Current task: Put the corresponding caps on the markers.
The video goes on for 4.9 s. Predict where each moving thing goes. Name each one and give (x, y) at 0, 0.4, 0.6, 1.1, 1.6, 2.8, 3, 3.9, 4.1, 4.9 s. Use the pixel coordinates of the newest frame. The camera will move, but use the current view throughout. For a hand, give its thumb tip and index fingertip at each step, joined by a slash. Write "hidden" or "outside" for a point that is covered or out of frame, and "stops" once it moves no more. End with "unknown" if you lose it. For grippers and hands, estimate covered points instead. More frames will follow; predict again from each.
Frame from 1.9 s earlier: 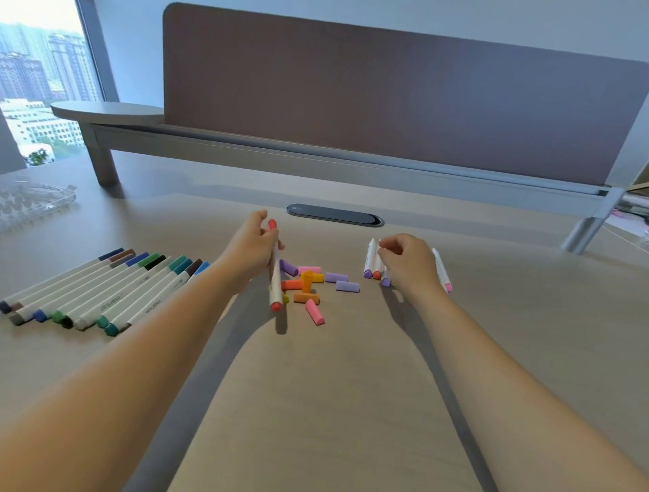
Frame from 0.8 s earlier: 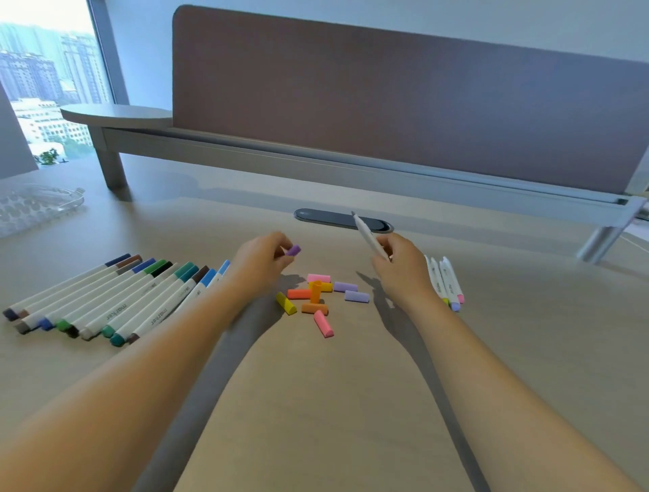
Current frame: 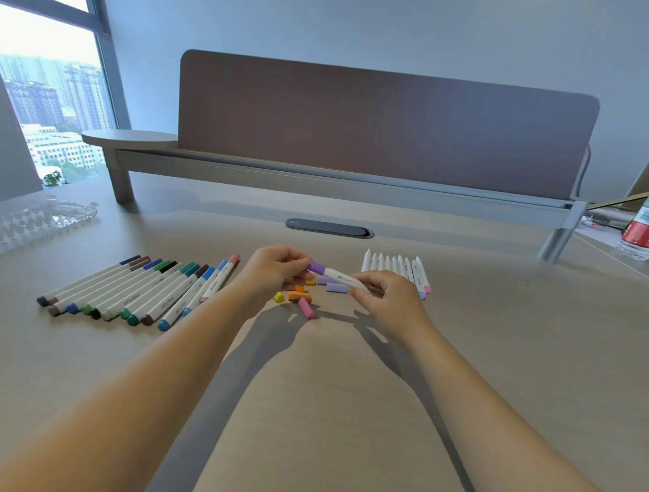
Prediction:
white marker with purple end: (345, 279) (354, 268) (354, 270) (266, 278) hidden hidden hidden hidden hidden hidden
purple cap: (316, 268) (328, 256) (330, 257) (278, 234) (263, 259) hidden hidden hidden hidden hidden
white marker with red-orange end: (366, 263) (366, 263) (366, 263) (366, 263) hidden (356, 253) (343, 260) (328, 261) (329, 259) (251, 289)
red-orange cap: (287, 287) (287, 287) (287, 287) (287, 287) (287, 287) (295, 270) (294, 258) (297, 258) (300, 256) (281, 250)
left hand: (306, 258)/(312, 260) (318, 245)/(325, 248) (321, 248)/(328, 252) (282, 229)/(276, 219) (261, 259)/(263, 249) (298, 265)/(293, 263) (297, 261)/(296, 257) (300, 245)/(300, 262) (301, 243)/(307, 258) (284, 250)/(283, 241)
right hand: (350, 280)/(343, 272) (362, 272)/(355, 274) (360, 270)/(356, 272) (382, 259)/(374, 261) (366, 259)/(364, 252) (366, 261)/(359, 258) (357, 263)/(350, 260) (340, 259)/(337, 263) (342, 255)/(338, 260) (374, 267)/(371, 264)

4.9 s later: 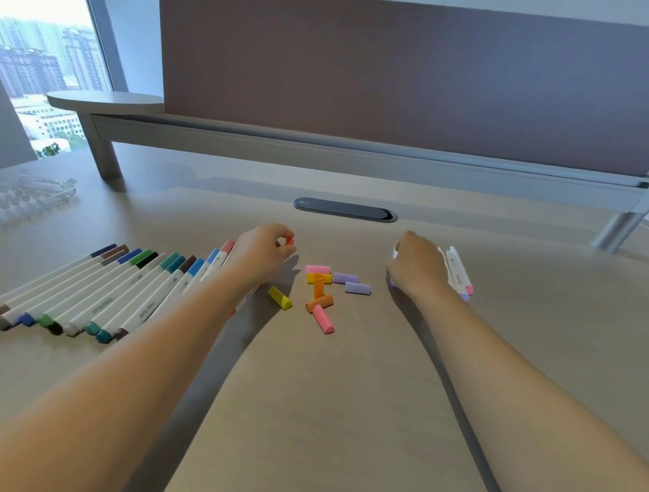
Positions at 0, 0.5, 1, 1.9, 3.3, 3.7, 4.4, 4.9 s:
white marker with red-orange end: (251, 291) (239, 286) (226, 281) stops
red-orange cap: (289, 240) (272, 249) (252, 258) stops
white marker with lilac end: (394, 254) (379, 242) (422, 263) (408, 254) (316, 247) (293, 260) hidden hidden
lilac cap: (345, 278) (345, 278) (347, 264) (353, 235) (321, 199) (321, 223) (263, 260) (252, 254)
white marker with yellow end: (410, 272) (410, 272) (410, 272) (410, 272) (410, 272) (396, 262) (369, 241) (377, 247)
left hand: (292, 239)/(291, 228) (270, 246)/(271, 231) (349, 268)/(356, 259) (357, 238)/(362, 224) (328, 190)/(320, 193) (320, 216)/(324, 222) (261, 259)/(263, 249) (313, 272)/(321, 258)
right hand: (402, 261)/(398, 257) (381, 244)/(385, 228) (422, 268)/(407, 256) (416, 259)/(403, 251) (415, 239)/(407, 232) (410, 257)/(406, 258) (372, 245)/(364, 237) (377, 251)/(369, 240)

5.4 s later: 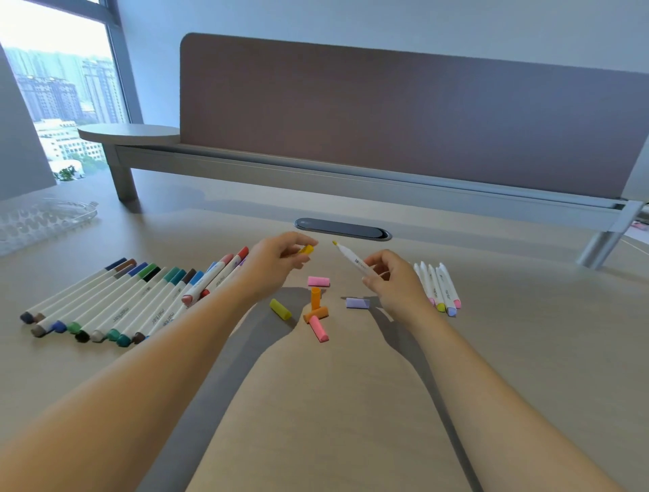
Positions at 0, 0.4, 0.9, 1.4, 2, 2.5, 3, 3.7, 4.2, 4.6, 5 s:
white marker with yellow end: (357, 262) (343, 266) (342, 265) (358, 251) (319, 271) hidden hidden hidden hidden hidden hidden
yellow cap: (306, 250) (298, 246) (316, 258) (323, 227) (337, 235) (270, 262) hidden hidden hidden hidden (259, 278)
white marker with orange end: hidden hidden hidden hidden (397, 267) (355, 258) (362, 257) (356, 264) (348, 272) (346, 262) (339, 275)
orange cap: (315, 298) (315, 298) (315, 298) (315, 298) (315, 298) (315, 298) (315, 298) (308, 257) (310, 265) (315, 255) (324, 229)
white marker with ochre end: hidden hidden hidden hidden hidden (420, 284) (420, 284) (420, 284) (420, 284) (412, 279) (405, 275)
left hand: (306, 252)/(315, 238) (295, 237)/(301, 230) (311, 245)/(313, 254) (338, 230)/(335, 219) (336, 237)/(337, 223) (264, 270)/(267, 257) (315, 287)/(312, 273) (314, 253)/(314, 249) (319, 260)/(318, 258) (321, 248)/(324, 250) (331, 231)/(323, 222)
right hand: (365, 270)/(361, 262) (355, 269)/(349, 259) (353, 264)/(345, 262) (379, 250)/(367, 244) (402, 263)/(404, 264) (359, 263)/(358, 255) (367, 261)/(362, 251) (362, 266)/(356, 260) (354, 269)/(346, 263) (357, 257)/(350, 255) (395, 262)/(390, 257)

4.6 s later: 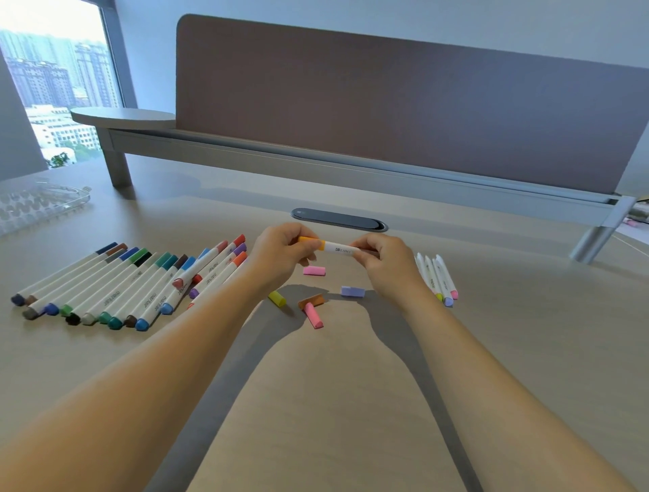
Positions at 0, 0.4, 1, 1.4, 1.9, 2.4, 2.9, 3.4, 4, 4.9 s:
white marker with orange end: (343, 249) (335, 262) (304, 268) (291, 272) (274, 278) (255, 284) stops
orange cap: (312, 242) (322, 217) (323, 237) (261, 252) (266, 263) stops
white marker with ochre end: (408, 268) (401, 264) (393, 258) (358, 251) (372, 260) (375, 257) (357, 260) (357, 263) (386, 253) (301, 273)
ochre cap: (311, 301) (311, 301) (311, 301) (311, 301) (316, 284) (321, 267) (322, 255) (321, 254) (347, 237) (320, 239)
white marker with light pink end: (424, 275) (424, 275) (424, 275) (424, 275) (424, 275) hidden hidden hidden hidden (400, 253)
left hand: (318, 236)/(321, 238) (328, 220)/(320, 210) (319, 241)/(320, 225) (257, 262)/(257, 245) (324, 291)/(310, 293) (324, 267)/(317, 260) (326, 256)/(324, 251) (325, 248)/(327, 248) (354, 236)/(358, 229) (316, 241)/(319, 227)
right hand: (354, 246)/(347, 244) (392, 251)/(387, 247) (403, 267)/(403, 258) (363, 263)/(362, 253) (380, 268)/(373, 263) (387, 261)/(379, 258) (372, 261)/(363, 254) (371, 258)/(361, 256) (396, 254)/(386, 256) (417, 271)/(414, 263)

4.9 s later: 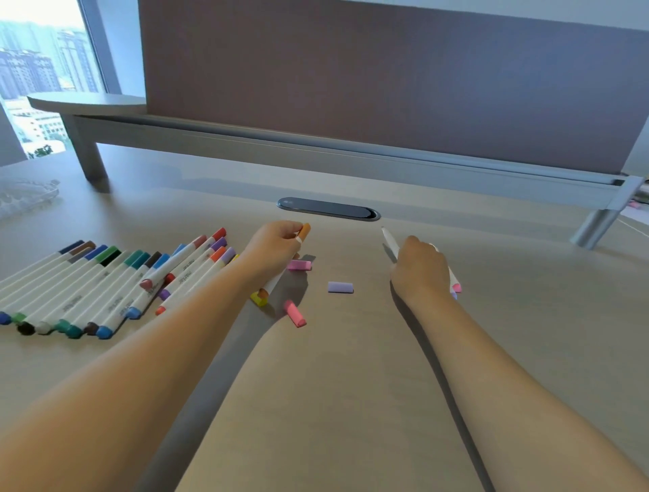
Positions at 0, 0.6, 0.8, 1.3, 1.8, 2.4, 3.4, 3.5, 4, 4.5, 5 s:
white marker with ochre end: (281, 270) hidden hidden hidden hidden hidden hidden hidden (227, 298) stops
white marker with light pink end: (391, 243) (358, 249) (358, 245) (354, 249) (349, 252) (355, 259) (354, 263) (335, 266) (247, 279) (221, 314) (225, 312)
light pink cap: (299, 265) (299, 265) (299, 265) (303, 232) (304, 239) (310, 245) (322, 225) (326, 225) (269, 234) (250, 265) hidden
white marker with lime end: (429, 271) (429, 271) (429, 271) (429, 271) (429, 271) (429, 271) (429, 271) (429, 271) (381, 246) (356, 252) (349, 258)
left hand: (299, 234)/(303, 218) (248, 263)/(254, 243) (287, 252)/(289, 233) (305, 228)/(305, 218) (301, 229)/(302, 232) (307, 224)/(310, 242) (333, 225)/(334, 231) (331, 223)/(331, 227) (269, 233)/(273, 221) (257, 264)/(258, 246) (266, 287)/(268, 280)
right hand: (409, 262)/(406, 254) (366, 259)/(365, 255) (368, 254)/(365, 257) (370, 254)/(363, 249) (370, 255)/(359, 249) (369, 260)/(364, 254) (436, 255)/(434, 275) (433, 259)/(430, 275) (393, 259)/(395, 257) (367, 262)/(369, 254) (362, 269)/(359, 262)

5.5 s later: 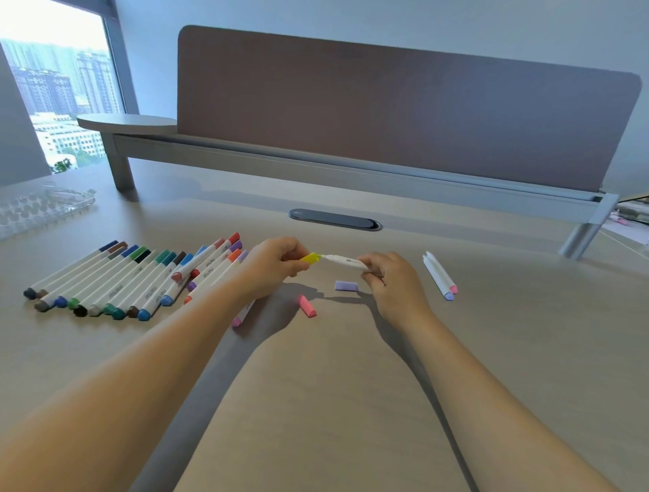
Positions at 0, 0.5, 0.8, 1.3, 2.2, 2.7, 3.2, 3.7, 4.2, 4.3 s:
white marker with lime end: (347, 262) (352, 261) (362, 259) (376, 251) (307, 270) (276, 278) hidden hidden hidden hidden
lime yellow cap: (309, 259) (314, 256) (321, 251) (343, 241) (299, 253) (291, 261) hidden hidden hidden hidden
white marker with periwinkle end: (438, 278) (438, 278) (438, 278) (421, 271) (397, 262) (407, 258) (391, 248) (361, 261) (370, 263) (371, 260)
periwinkle cap: (346, 286) (346, 286) (346, 286) (346, 286) (346, 286) (350, 286) (345, 255) (325, 250) (346, 255) (349, 252)
left hand: (311, 259)/(311, 257) (317, 254)/(317, 252) (322, 248)/(326, 249) (345, 238)/(353, 239) (298, 257)/(304, 242) (357, 282)/(355, 275) (341, 245)/(347, 248) (318, 242)/(328, 239) (342, 240)/(346, 255) (343, 237)/(347, 254)
right hand: (366, 266)/(354, 260) (374, 265)/(360, 257) (375, 262)/(375, 266) (386, 253)/(380, 262) (410, 272)/(405, 271) (407, 257)/(397, 257) (395, 263)/(395, 263) (373, 266)/(365, 264) (382, 263)/(381, 271) (383, 260)/(382, 268)

